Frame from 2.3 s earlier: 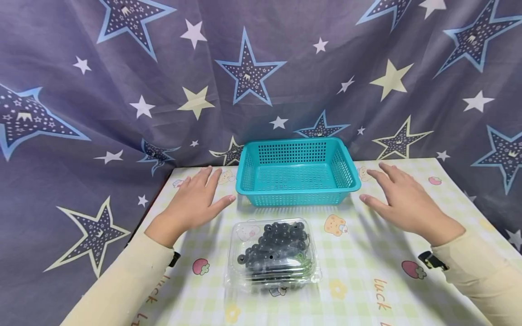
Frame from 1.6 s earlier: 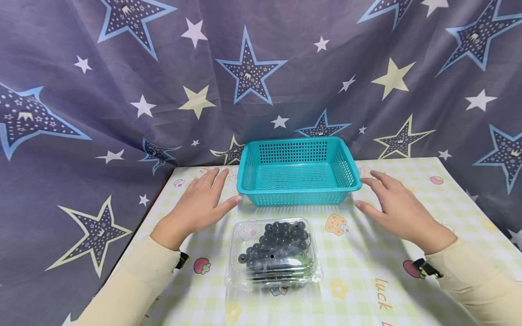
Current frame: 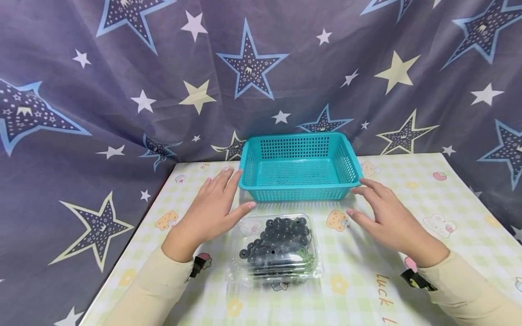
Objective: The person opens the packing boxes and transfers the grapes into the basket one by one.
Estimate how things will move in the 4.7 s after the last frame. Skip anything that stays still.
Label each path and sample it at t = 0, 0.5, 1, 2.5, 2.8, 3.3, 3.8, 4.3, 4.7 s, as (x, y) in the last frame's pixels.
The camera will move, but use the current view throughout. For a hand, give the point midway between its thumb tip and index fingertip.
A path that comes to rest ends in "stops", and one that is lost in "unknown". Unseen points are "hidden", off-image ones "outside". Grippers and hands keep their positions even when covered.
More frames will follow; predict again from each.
right hand: (342, 201) (336, 205) (333, 207) (322, 225) (321, 228) (317, 234) (315, 243) (316, 254) (316, 257)

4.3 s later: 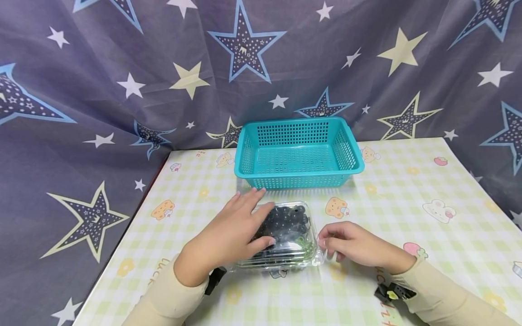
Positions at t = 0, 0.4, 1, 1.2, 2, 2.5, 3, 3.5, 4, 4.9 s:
clear plastic clamshell box of grapes: (274, 236) (274, 236) (273, 237) (272, 237) (267, 227) (265, 225) (263, 222) stops
left hand: (267, 221) (277, 231) (283, 237) (282, 237) (278, 232) (288, 232) (293, 232) (295, 235) (298, 234) (300, 235)
right hand: (314, 244) (314, 247) (312, 249) (311, 248) (305, 240) (303, 237) (302, 232) (304, 235) stops

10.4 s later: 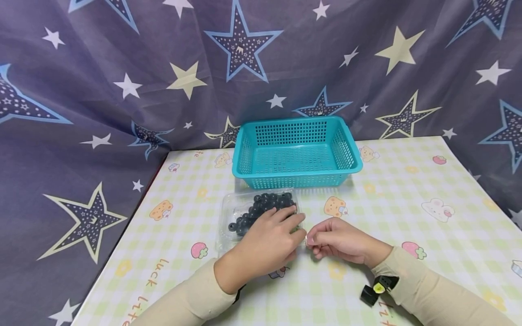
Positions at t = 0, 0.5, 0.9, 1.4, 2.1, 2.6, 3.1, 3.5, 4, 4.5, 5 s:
left hand: (293, 239) (291, 236) (290, 235) (290, 235) (287, 231) (284, 231) (282, 233) (280, 233) (277, 233) (275, 232) (273, 233)

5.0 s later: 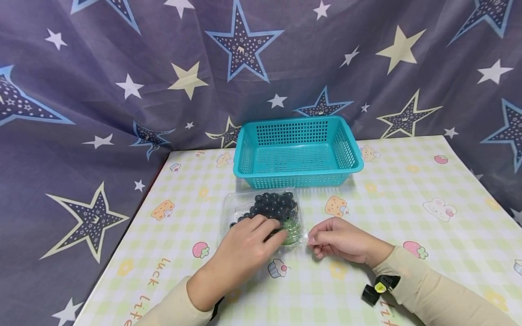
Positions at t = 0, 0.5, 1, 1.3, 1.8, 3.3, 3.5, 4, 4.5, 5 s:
left hand: (274, 232) (273, 233) (269, 233) (266, 234) (263, 234) (251, 234) (251, 235) (248, 235) (242, 236) (240, 235)

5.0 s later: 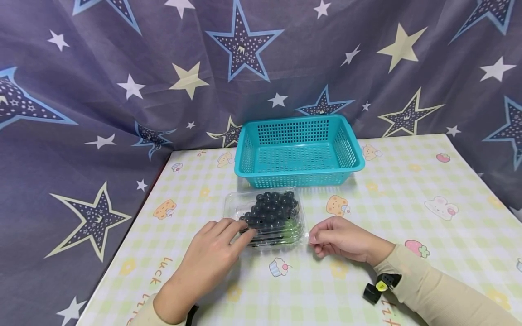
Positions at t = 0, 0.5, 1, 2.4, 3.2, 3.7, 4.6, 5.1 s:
left hand: (241, 234) (236, 236) (236, 235) (237, 236) (236, 236) (234, 237) (232, 231) (230, 231)

